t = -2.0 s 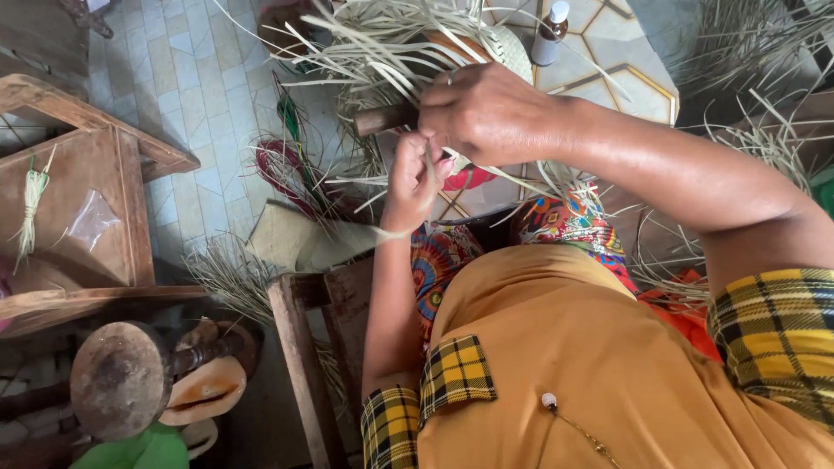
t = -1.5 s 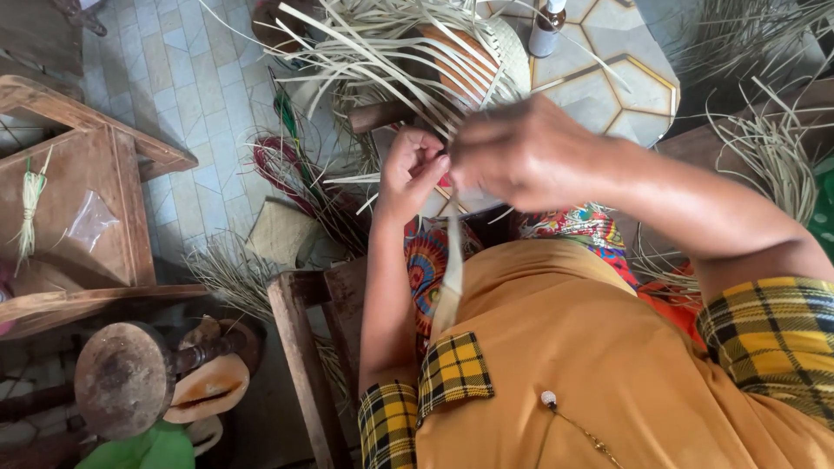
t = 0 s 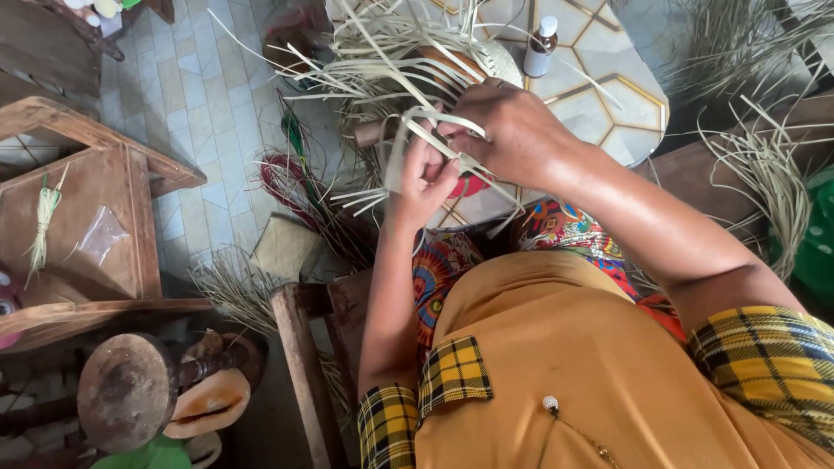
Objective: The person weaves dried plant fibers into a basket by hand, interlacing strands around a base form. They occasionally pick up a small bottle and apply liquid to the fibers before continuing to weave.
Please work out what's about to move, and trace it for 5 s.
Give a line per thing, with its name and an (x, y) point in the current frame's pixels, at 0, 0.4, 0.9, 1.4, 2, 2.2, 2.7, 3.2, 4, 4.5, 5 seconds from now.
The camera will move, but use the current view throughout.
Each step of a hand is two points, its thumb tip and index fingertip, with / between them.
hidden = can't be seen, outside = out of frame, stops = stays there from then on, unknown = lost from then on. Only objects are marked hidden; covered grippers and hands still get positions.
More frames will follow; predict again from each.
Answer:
partly woven straw basket with loose strands: (456, 76) (459, 74) (470, 88) (468, 85) (464, 62) (465, 65) (479, 74) (476, 63) (458, 56) (478, 69) (467, 63)
left hand: (451, 155)/(439, 115) (452, 162)/(435, 105) (459, 152)/(421, 100) (455, 154)/(430, 132) (462, 149)/(440, 99) (464, 149)/(426, 99) (471, 142)/(433, 101) (464, 145)/(443, 114) (472, 145)/(452, 111) (473, 136)/(442, 91) (471, 135)/(454, 89)
right hand: (452, 140)/(448, 129) (439, 156)/(454, 142) (498, 240)/(493, 236) (481, 177)/(478, 182) (468, 131)/(463, 121) (458, 135)/(461, 121) (514, 211)/(503, 194) (471, 120)/(469, 119) (454, 113)/(451, 107) (511, 144)/(491, 120) (465, 100)/(469, 109)

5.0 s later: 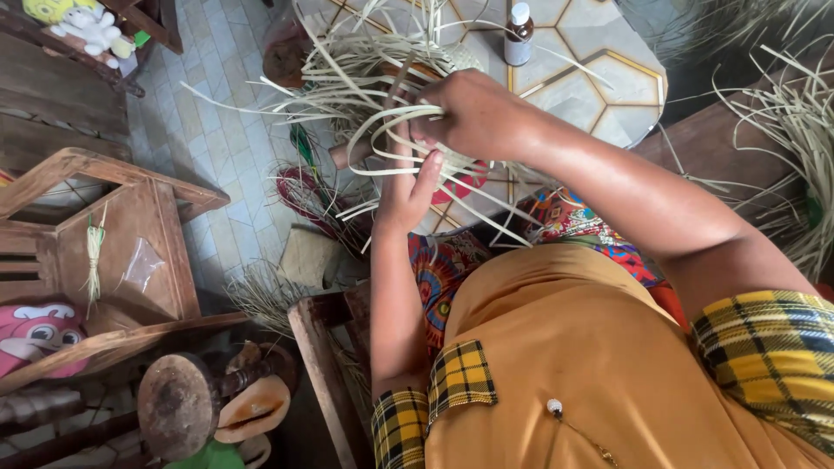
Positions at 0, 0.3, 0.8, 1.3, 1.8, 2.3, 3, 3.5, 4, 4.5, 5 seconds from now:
partly woven straw basket with loose strands: (417, 89) (392, 103) (409, 90) (427, 98) (428, 94) (414, 100) (430, 98) (435, 96) (433, 100) (433, 104) (438, 99)
left hand: (435, 156)/(413, 112) (434, 156)/(406, 117) (439, 152)/(409, 114) (435, 149)/(399, 95) (444, 141)/(393, 86) (441, 143)/(409, 96) (459, 141)/(411, 92) (452, 141)/(413, 91) (445, 131)/(404, 85) (440, 128)/(436, 97) (440, 124)/(409, 78)
right hand: (417, 127)/(424, 134) (402, 147)/(381, 122) (420, 134)/(400, 121) (476, 183)/(469, 164) (451, 147)/(457, 153) (434, 118)/(425, 116) (466, 179)/(460, 172) (481, 165)/(480, 143) (425, 111)/(431, 131) (442, 127)/(425, 114) (463, 132)/(474, 149)

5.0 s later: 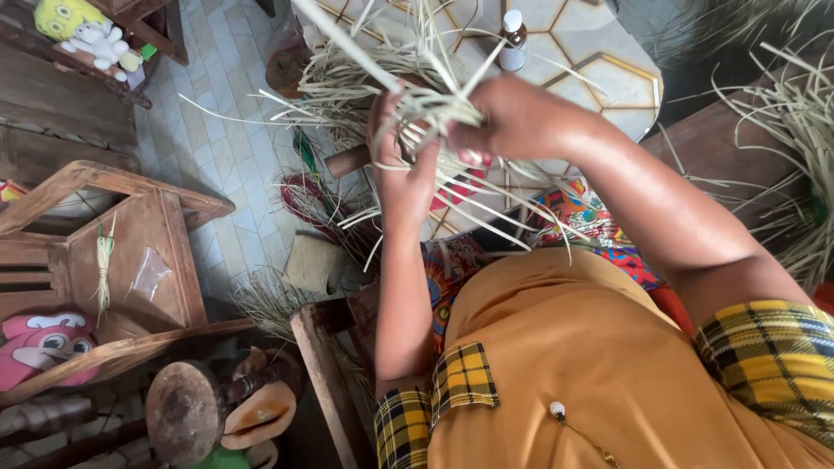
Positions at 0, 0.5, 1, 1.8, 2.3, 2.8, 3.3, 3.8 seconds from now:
left hand: (431, 133)/(398, 90) (434, 144)/(396, 90) (441, 134)/(403, 84) (443, 128)/(402, 89) (432, 147)/(406, 89) (436, 135)/(388, 94) (440, 122)/(346, 65) (431, 127)/(347, 105)
right hand: (453, 141)/(464, 158) (466, 149)/(491, 139) (466, 154)/(489, 137) (482, 139)/(461, 120) (459, 143)/(452, 144) (387, 120)/(387, 110) (427, 123)/(417, 111) (458, 130)/(455, 133)

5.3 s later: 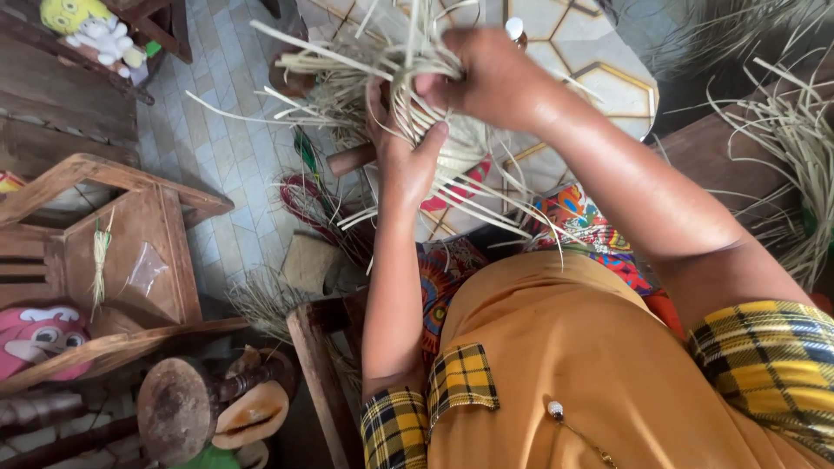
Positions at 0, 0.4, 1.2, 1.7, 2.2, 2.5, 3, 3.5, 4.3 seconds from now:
partly woven straw basket with loose strands: (430, 120) (428, 115) (428, 107) (433, 113) (434, 115) (436, 115) (437, 110) (438, 113) (445, 109)
left hand: (439, 130)/(399, 75) (445, 124)/(407, 75) (446, 120)/(376, 55) (447, 117)/(411, 66) (442, 121)/(418, 72) (449, 117)/(428, 78) (446, 111)/(417, 69) (452, 108)/(428, 80) (452, 109)/(434, 79)
right hand: (420, 86)/(459, 81) (430, 89)/(413, 93) (463, 145)/(467, 123) (405, 102)/(411, 94) (432, 102)/(460, 94) (419, 75)/(427, 64) (475, 130)/(487, 120) (422, 94)/(416, 76) (463, 67)/(457, 58)

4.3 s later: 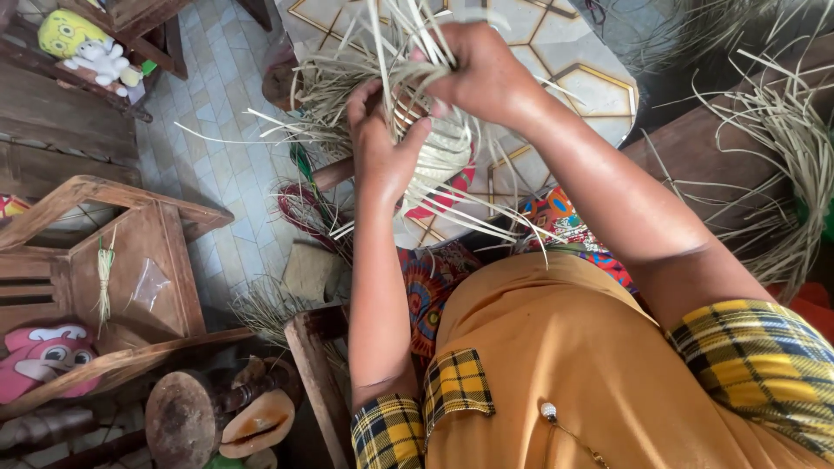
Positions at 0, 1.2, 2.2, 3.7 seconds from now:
left hand: (424, 124)/(406, 94) (421, 118)/(398, 88) (434, 111)/(411, 99) (214, 151)/(194, 171)
right hand: (429, 84)/(422, 77) (426, 97)/(433, 84) (414, 96)/(422, 90) (643, 180)/(647, 176)

